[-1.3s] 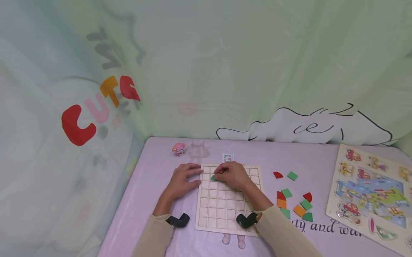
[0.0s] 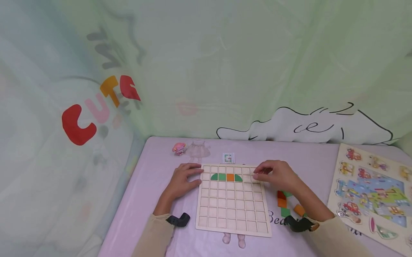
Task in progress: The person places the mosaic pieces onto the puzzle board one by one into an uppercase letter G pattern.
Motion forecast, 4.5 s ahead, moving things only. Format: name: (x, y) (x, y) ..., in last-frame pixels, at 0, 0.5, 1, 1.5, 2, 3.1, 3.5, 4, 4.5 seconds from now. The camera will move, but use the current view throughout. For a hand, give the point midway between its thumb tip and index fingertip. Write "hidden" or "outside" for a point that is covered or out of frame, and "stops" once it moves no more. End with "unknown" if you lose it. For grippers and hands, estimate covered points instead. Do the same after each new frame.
green square tile: (288, 194) (288, 194) (288, 194) (287, 192) (287, 191) (241, 175) (224, 175) (214, 180) (213, 182)
right hand: (263, 175) (286, 188) (293, 194) (294, 194) (296, 191) (251, 176) (236, 174) (225, 177) (224, 181)

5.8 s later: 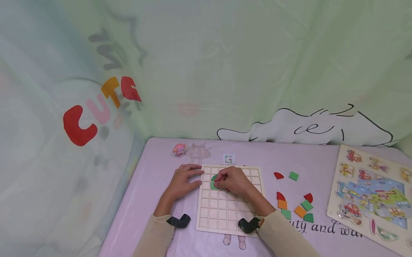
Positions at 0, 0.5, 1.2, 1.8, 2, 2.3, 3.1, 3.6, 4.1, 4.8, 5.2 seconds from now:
right hand: (225, 185) (225, 185) (225, 185) (225, 184) (225, 184) (231, 183) (277, 187) (289, 200) (288, 203) (290, 201) (291, 199)

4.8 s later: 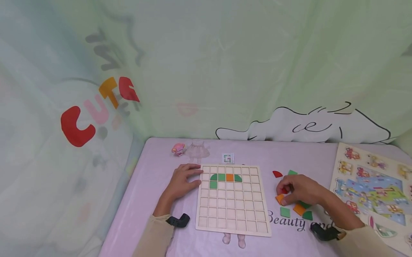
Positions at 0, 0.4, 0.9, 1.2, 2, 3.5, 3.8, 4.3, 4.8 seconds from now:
orange square tile: (281, 199) (282, 198) (274, 192) (259, 187) (226, 188) (213, 193) stops
right hand: (288, 199) (289, 197) (283, 190) (269, 186) (237, 185) (223, 190) stops

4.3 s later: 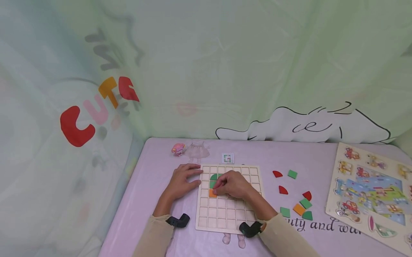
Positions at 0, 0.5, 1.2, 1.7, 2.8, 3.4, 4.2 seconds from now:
right hand: (224, 191) (224, 192) (224, 191) (233, 186) (295, 175) (299, 176) (300, 177)

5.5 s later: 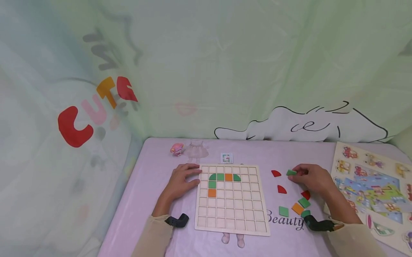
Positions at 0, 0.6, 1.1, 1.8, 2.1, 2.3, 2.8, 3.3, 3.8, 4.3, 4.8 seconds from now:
green square tile: (292, 173) (281, 172) (255, 174) (224, 189) (217, 198) (214, 201) stops
right hand: (299, 175) (287, 174) (263, 174) (235, 189) (227, 196) (224, 198) stops

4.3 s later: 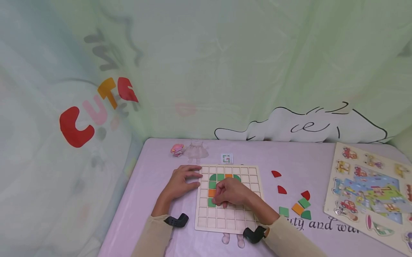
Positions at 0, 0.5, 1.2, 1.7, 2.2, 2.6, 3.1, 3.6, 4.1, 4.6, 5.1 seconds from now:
right hand: (224, 200) (225, 201) (225, 201) (230, 197) (259, 185) (283, 182) (287, 189) (288, 190) (288, 191) (289, 191) (283, 185)

